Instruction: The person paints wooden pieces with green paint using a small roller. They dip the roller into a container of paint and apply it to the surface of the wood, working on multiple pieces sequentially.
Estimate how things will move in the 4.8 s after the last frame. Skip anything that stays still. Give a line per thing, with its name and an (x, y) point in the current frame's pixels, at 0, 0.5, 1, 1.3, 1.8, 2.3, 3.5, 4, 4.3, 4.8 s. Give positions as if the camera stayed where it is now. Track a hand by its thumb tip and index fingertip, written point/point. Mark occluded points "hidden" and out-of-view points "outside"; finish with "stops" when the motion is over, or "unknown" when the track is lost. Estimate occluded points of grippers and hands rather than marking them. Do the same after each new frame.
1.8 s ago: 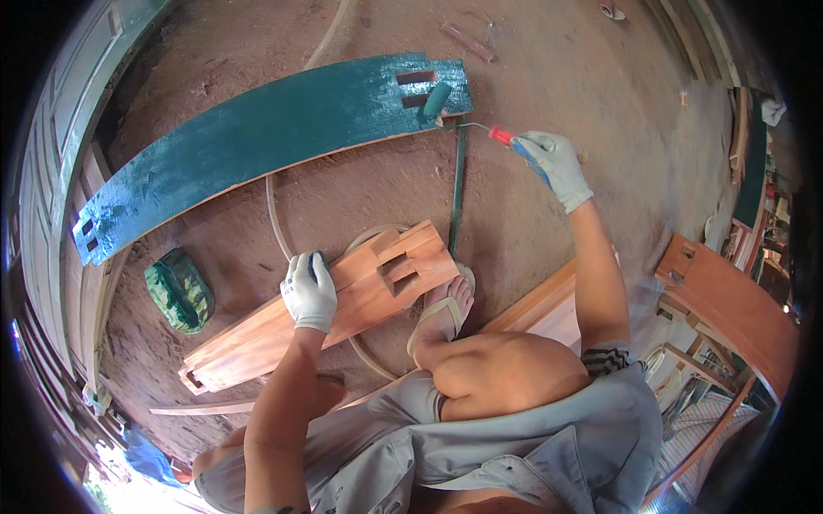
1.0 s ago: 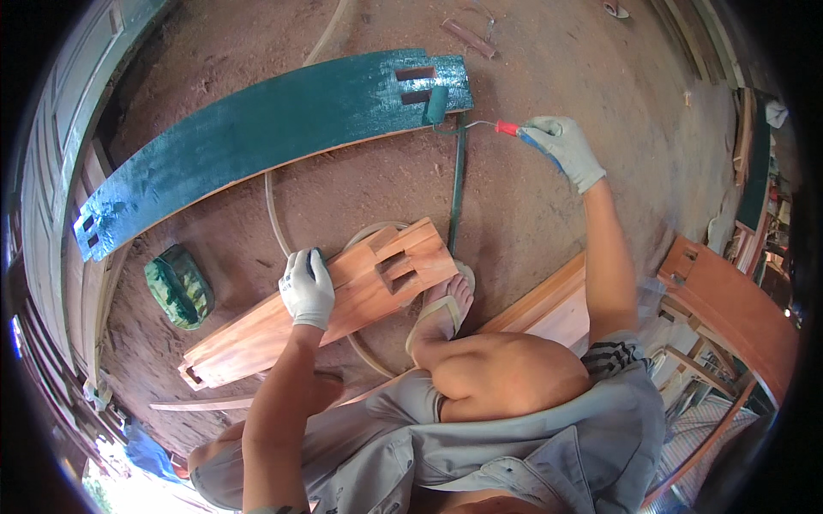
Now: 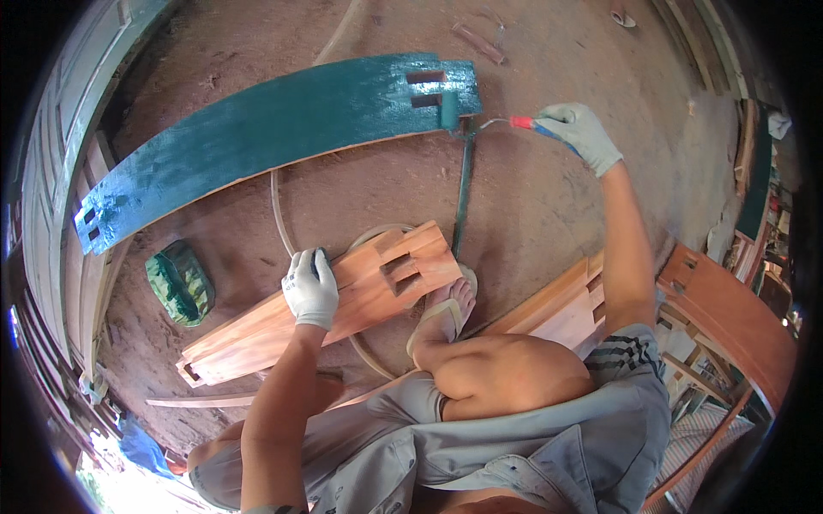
small paint roller with red handle: (517, 122) (516, 114) (479, 95) (447, 86) (387, 92) (137, 177) (288, 124) (276, 125) (386, 103) (325, 113)
left hand: (317, 253)/(318, 255) (318, 252)/(319, 254) (320, 252)/(321, 252) (323, 251)/(324, 254) (334, 274)/(321, 259) (346, 274)/(334, 267) (337, 266)/(329, 262) stops
right hand: (535, 125)/(540, 126) (535, 117)/(540, 122) (496, 95)/(502, 102) (462, 84)/(475, 92) (405, 85)/(411, 89) (140, 173)/(157, 156) (305, 120)/(314, 115) (292, 120)/(300, 114) (408, 103)/(413, 101) (351, 115)/(359, 109)

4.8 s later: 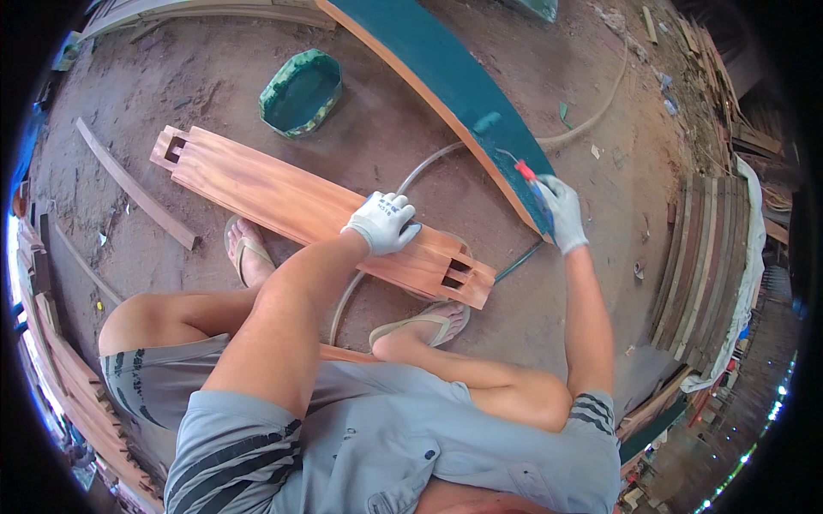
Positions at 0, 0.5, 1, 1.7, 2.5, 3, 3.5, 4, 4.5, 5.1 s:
small paint roller with red handle: (522, 167) (499, 146) (524, 176) (583, 187) (601, 232) (611, 253) (602, 266) (581, 236) (603, 249) (577, 324)
green paint container: (301, 94) (301, 94) (301, 94) (301, 94) (301, 94) (301, 94) (306, 88) (217, 75) (149, 114) (140, 128)
left hand: (415, 227)/(406, 220) (414, 228)/(405, 220) (413, 228)/(405, 221) (442, 198)/(440, 193) (416, 165)/(413, 160) (300, 123)/(298, 128) (291, 113)/(303, 112) (217, 111)/(223, 111) (145, 136)/(152, 132) (127, 142)/(137, 142)
right hand: (534, 184)/(533, 185) (510, 160)/(510, 164) (535, 190)/(532, 190) (581, 201)/(574, 194) (580, 244)/(580, 244) (586, 282)/(591, 281) (577, 294)/(584, 293) (561, 265)/(566, 266) (576, 264)/(583, 272) (559, 318)/(551, 324)

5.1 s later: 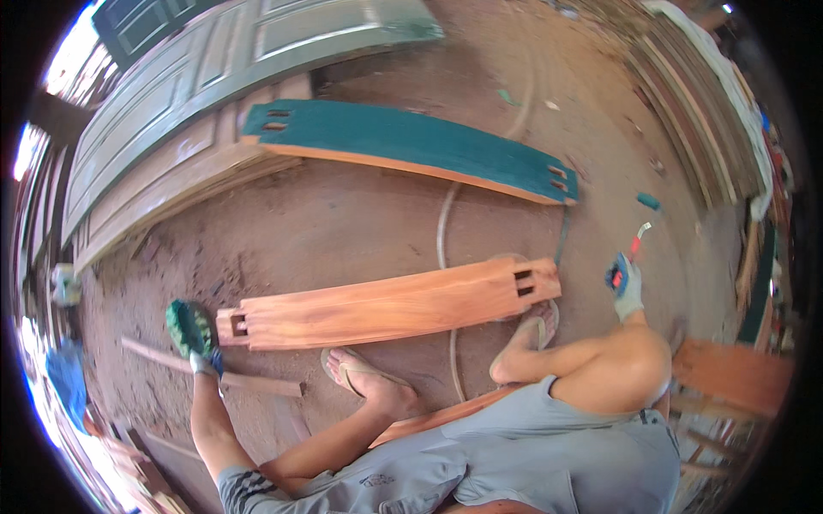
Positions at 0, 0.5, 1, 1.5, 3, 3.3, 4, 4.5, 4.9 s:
small paint roller with red handle: (637, 244) (604, 177) (586, 175) (599, 199) (589, 276) (580, 274) (573, 270) (573, 268) (585, 256)
curved plank fully painted green: (418, 141) (418, 141) (431, 153) (457, 103) (471, 77) stops
curved wooden plank with handwritten marking: (392, 307) (392, 307) (392, 307) (392, 307) (392, 307) (384, 310) (382, 305) (369, 302) (354, 261)
left hand: (186, 345)/(194, 341) (256, 221)/(285, 218) (323, 164)/(347, 147) (357, 77)/(378, 65) (257, 337)/(254, 338) (252, 325)/(249, 330) (243, 322)/(246, 326) (211, 314)/(216, 316) (181, 225)/(188, 229)
right hand: (620, 252)/(618, 261) (589, 177)/(585, 182) (573, 174)/(569, 178) (586, 190)/(577, 191) (566, 275)/(559, 272) (581, 275)/(571, 273) (570, 355)/(566, 362) (562, 309)/(555, 310) (573, 259)/(568, 253)

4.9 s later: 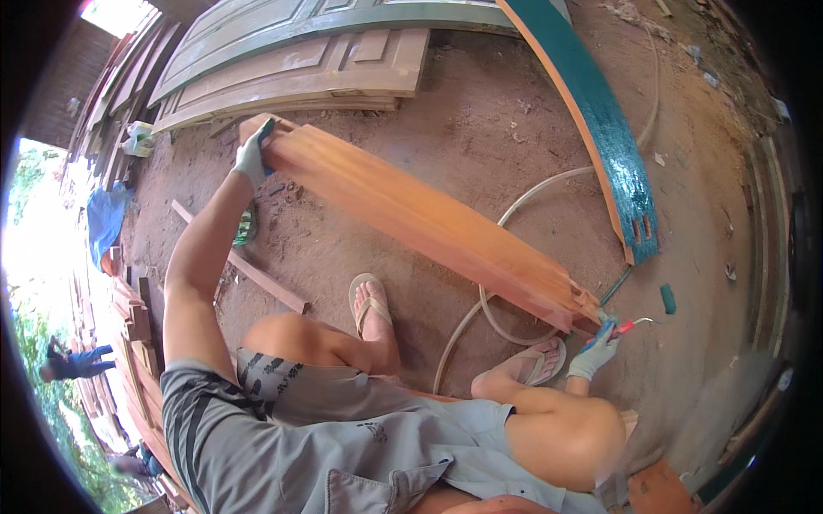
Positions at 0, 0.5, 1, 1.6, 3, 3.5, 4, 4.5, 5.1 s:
small paint roller with red handle: (626, 328) (642, 310) (650, 304) (653, 302) (675, 377) (674, 375) (670, 300) (463, 84) (543, 176)
curved wooden plank with handwritten marking: (418, 218) (475, 183) (506, 172) (507, 160) (481, 139) stops
left hand: (274, 123)/(280, 129) (332, 62)/(306, 73) (379, 48)/(352, 56) (370, 54)/(344, 47) (536, 292)/(560, 268) (575, 351)/(599, 334) (489, 358)/(490, 351) (386, 301)/(390, 290) (260, 271)/(262, 267)
right hand: (614, 323)/(613, 315) (631, 302)/(635, 295) (636, 292)/(643, 287) (641, 294)/(643, 290) (656, 374)/(654, 366) (656, 373)/(655, 361) (646, 303)/(644, 298) (471, 92)/(479, 89) (557, 192)/(551, 172)

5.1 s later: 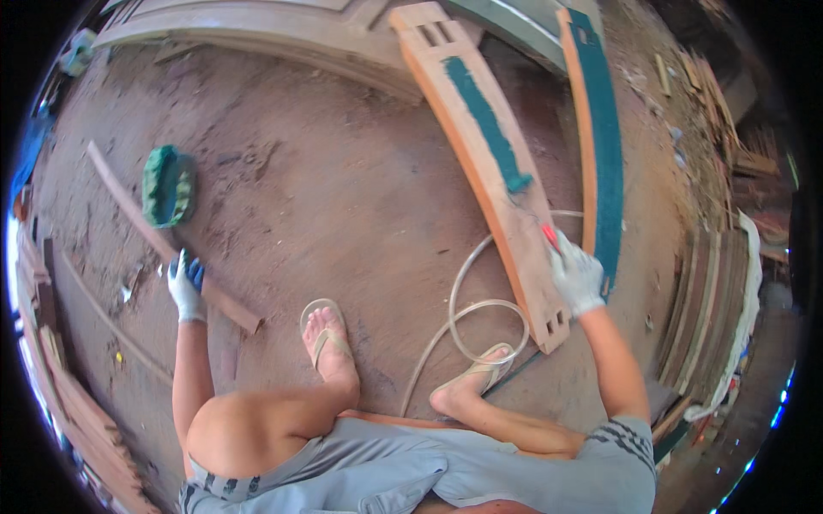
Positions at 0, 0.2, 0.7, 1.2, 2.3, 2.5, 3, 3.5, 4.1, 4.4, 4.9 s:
small paint roller with red handle: (549, 234) (576, 293) (539, 150) (584, 288) (187, 169) (187, 172) (179, 175) (163, 149) (181, 185) (243, 122) (512, 80)
left hand: (183, 254)/(185, 247) (192, 222)/(195, 220) (188, 213)/(195, 217) (186, 257)/(191, 256) (366, 338)/(360, 329) (374, 346)/(372, 337) (373, 339)/(366, 326) (366, 335)/(357, 318) (351, 342)/(353, 331) (346, 341)/(347, 331) (292, 315)/(303, 241)
right hand: (558, 254)/(558, 233) (579, 305)/(579, 289) (551, 161)/(536, 166) (591, 290)/(588, 300) (196, 165)/(208, 158) (187, 169)/(197, 160) (192, 167)/(187, 163) (181, 146)/(185, 135) (192, 178)/(204, 184) (274, 120)/(265, 136) (525, 92)/(519, 99)

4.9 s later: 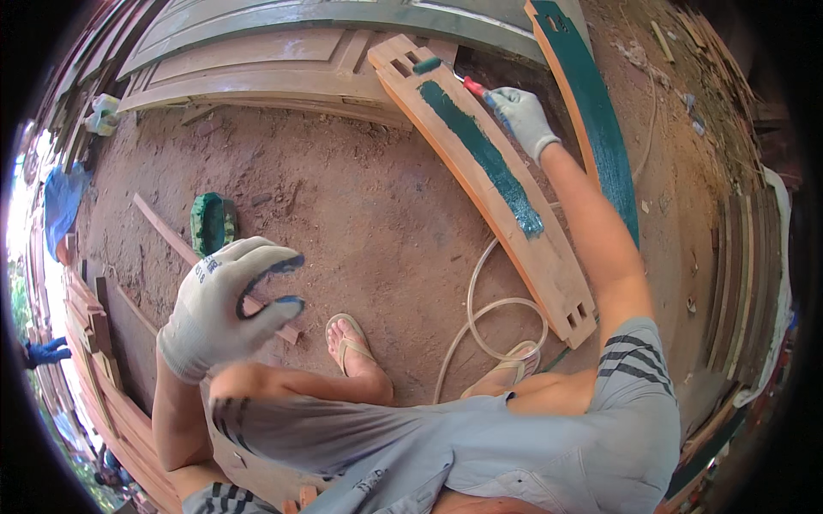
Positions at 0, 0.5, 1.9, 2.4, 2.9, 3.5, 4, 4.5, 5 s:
small paint roller with red handle: (472, 86) (477, 126) (510, 164) (501, 165) (496, 147) (477, 110) (559, 237) (474, 114) (447, 114)
left hand: (288, 310)/(290, 258) (350, 283)/(346, 251) unknown
right hand: (485, 94)/(484, 102) (487, 137)/(495, 148) (521, 176)/(524, 182) (518, 180)/(522, 184) (510, 157)/(511, 165) (489, 119)/(490, 126) (569, 249)/(567, 247) (487, 125)/(491, 132) (456, 122)/(460, 130)

